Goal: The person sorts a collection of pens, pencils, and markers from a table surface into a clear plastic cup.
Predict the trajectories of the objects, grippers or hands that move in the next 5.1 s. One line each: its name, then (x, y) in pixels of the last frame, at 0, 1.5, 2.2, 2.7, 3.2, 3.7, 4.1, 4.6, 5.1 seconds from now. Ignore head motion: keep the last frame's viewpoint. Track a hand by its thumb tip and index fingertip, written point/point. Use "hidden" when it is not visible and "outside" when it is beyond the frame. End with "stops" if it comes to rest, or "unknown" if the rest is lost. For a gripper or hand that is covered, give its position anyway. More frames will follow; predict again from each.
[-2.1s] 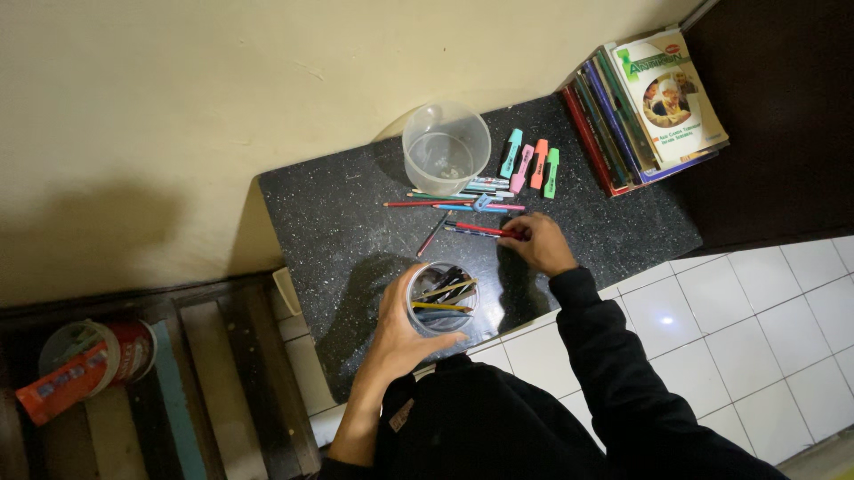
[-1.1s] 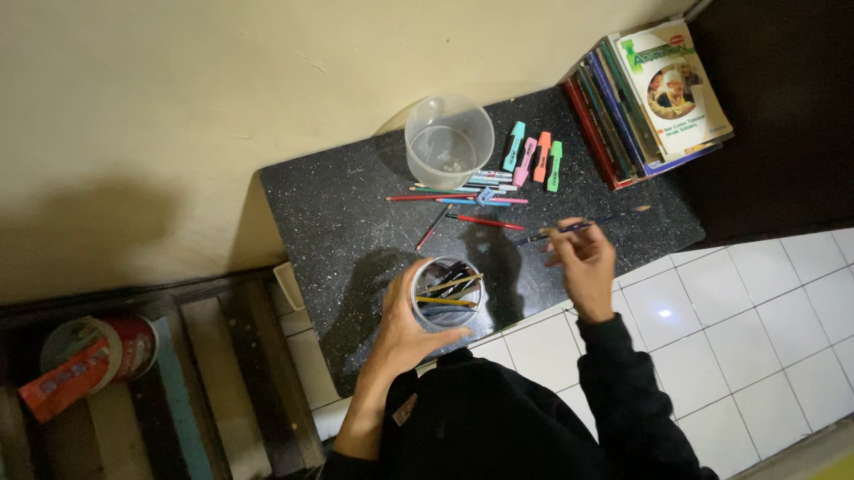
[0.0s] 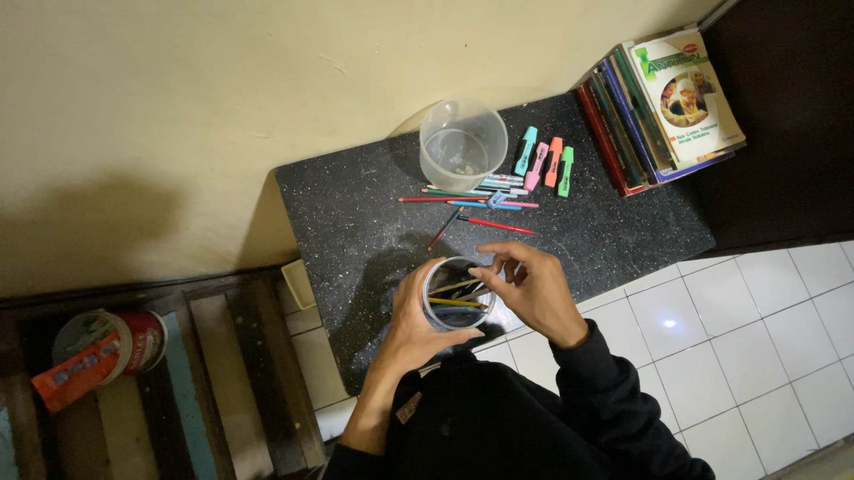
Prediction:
red pen: (496, 224) (533, 231) (487, 270) (507, 267) (508, 274) (569, 234) (506, 259) (479, 265) (459, 268)
right hand: (475, 275)/(480, 248) (539, 230)/(541, 223) (494, 279)/(485, 281) (512, 264)/(504, 262) (513, 273)/(504, 273) (602, 254)/(569, 220) (497, 269)/(488, 253) (473, 276)/(474, 257) (483, 276)/(487, 256)

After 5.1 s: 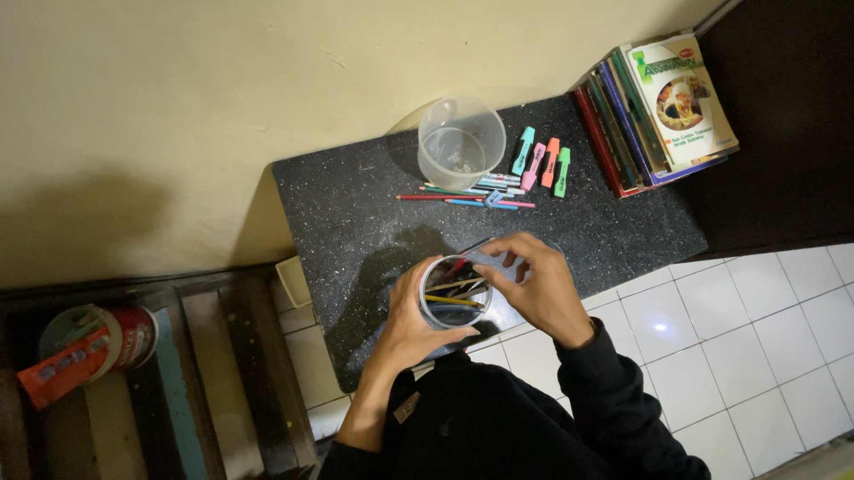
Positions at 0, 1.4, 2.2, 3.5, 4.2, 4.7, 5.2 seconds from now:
pink pencil: (507, 203) (492, 228) (526, 227) (565, 248) (466, 265) hidden hidden
right hand: (479, 273)/(484, 253) (498, 241)/(504, 234) (518, 247)/(520, 243) (544, 259)/(540, 245) (469, 274)/(472, 256) (479, 271)/(484, 256) (535, 243)/(534, 243)

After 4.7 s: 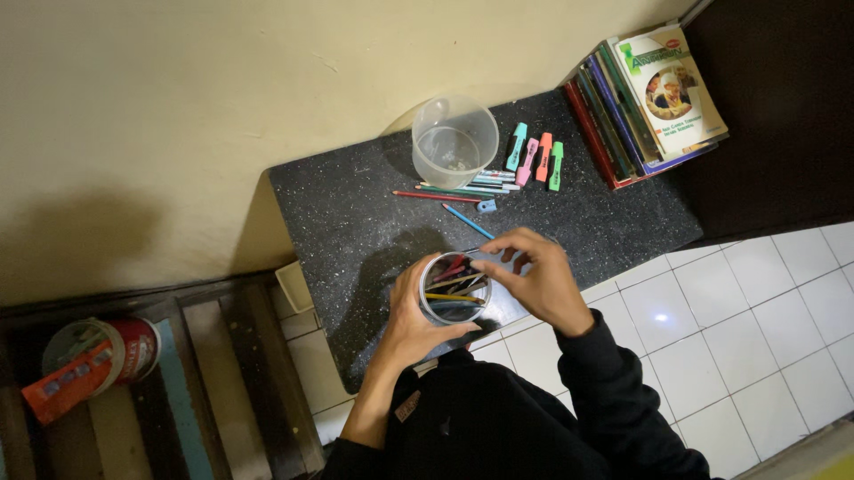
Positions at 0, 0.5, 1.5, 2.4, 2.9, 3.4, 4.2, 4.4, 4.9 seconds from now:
blue pencil: (472, 224) (472, 224) (473, 226) (583, 195) (551, 252) (484, 246) (464, 257) (461, 260) (449, 268)
right hand: (480, 268)/(484, 254) (534, 238)/(533, 238) (492, 249)/(500, 242) (550, 230)/(539, 220) (496, 267)/(492, 261) (464, 267)/(467, 254) (455, 270)/(456, 254) stops

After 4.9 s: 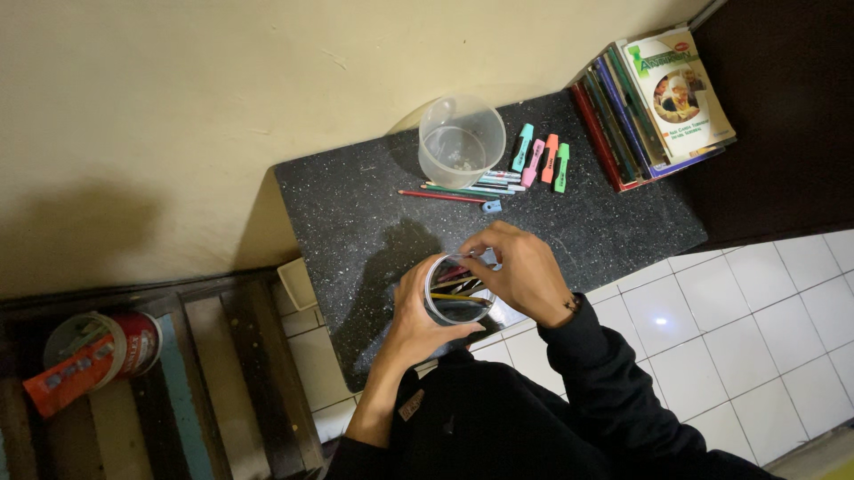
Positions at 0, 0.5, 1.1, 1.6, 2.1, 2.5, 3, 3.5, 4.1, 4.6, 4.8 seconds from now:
blue pencil: (452, 265) (438, 287) stops
red and dark gray pencil: (469, 250) (469, 250) (465, 246) (507, 250) (467, 260) (459, 271) (457, 275) hidden hidden hidden hidden
right hand: (463, 266)/(464, 251) (508, 233)/(508, 226) (483, 255)/(487, 248) (548, 250)/(544, 242) (472, 265)/(470, 249) (466, 274)/(467, 262) (461, 279)/(463, 265) (490, 265)/(490, 243) (500, 267)/(502, 246) (488, 220)/(495, 195) (489, 215)/(498, 201)

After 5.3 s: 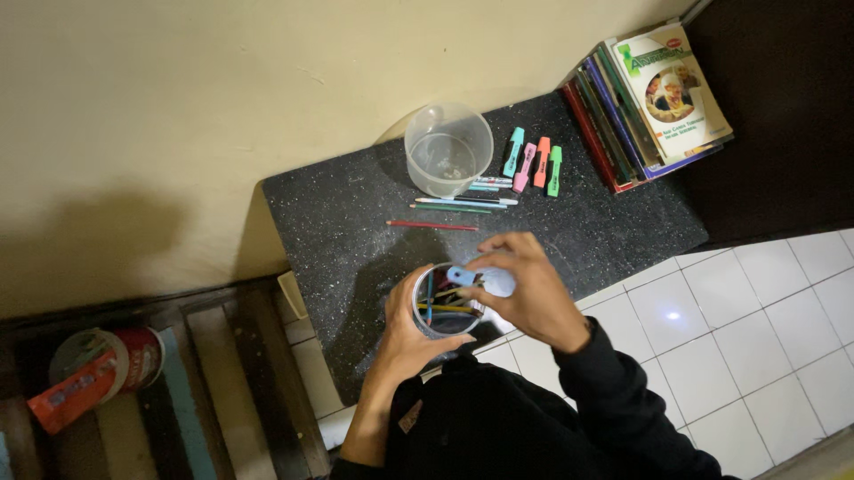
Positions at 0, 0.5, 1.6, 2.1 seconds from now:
red pencil: (432, 225) (432, 225) (429, 264) (477, 210)
right hand: (467, 297)/(468, 269) (450, 296)/(449, 273) (471, 276)/(465, 263) (517, 242)/(514, 239)

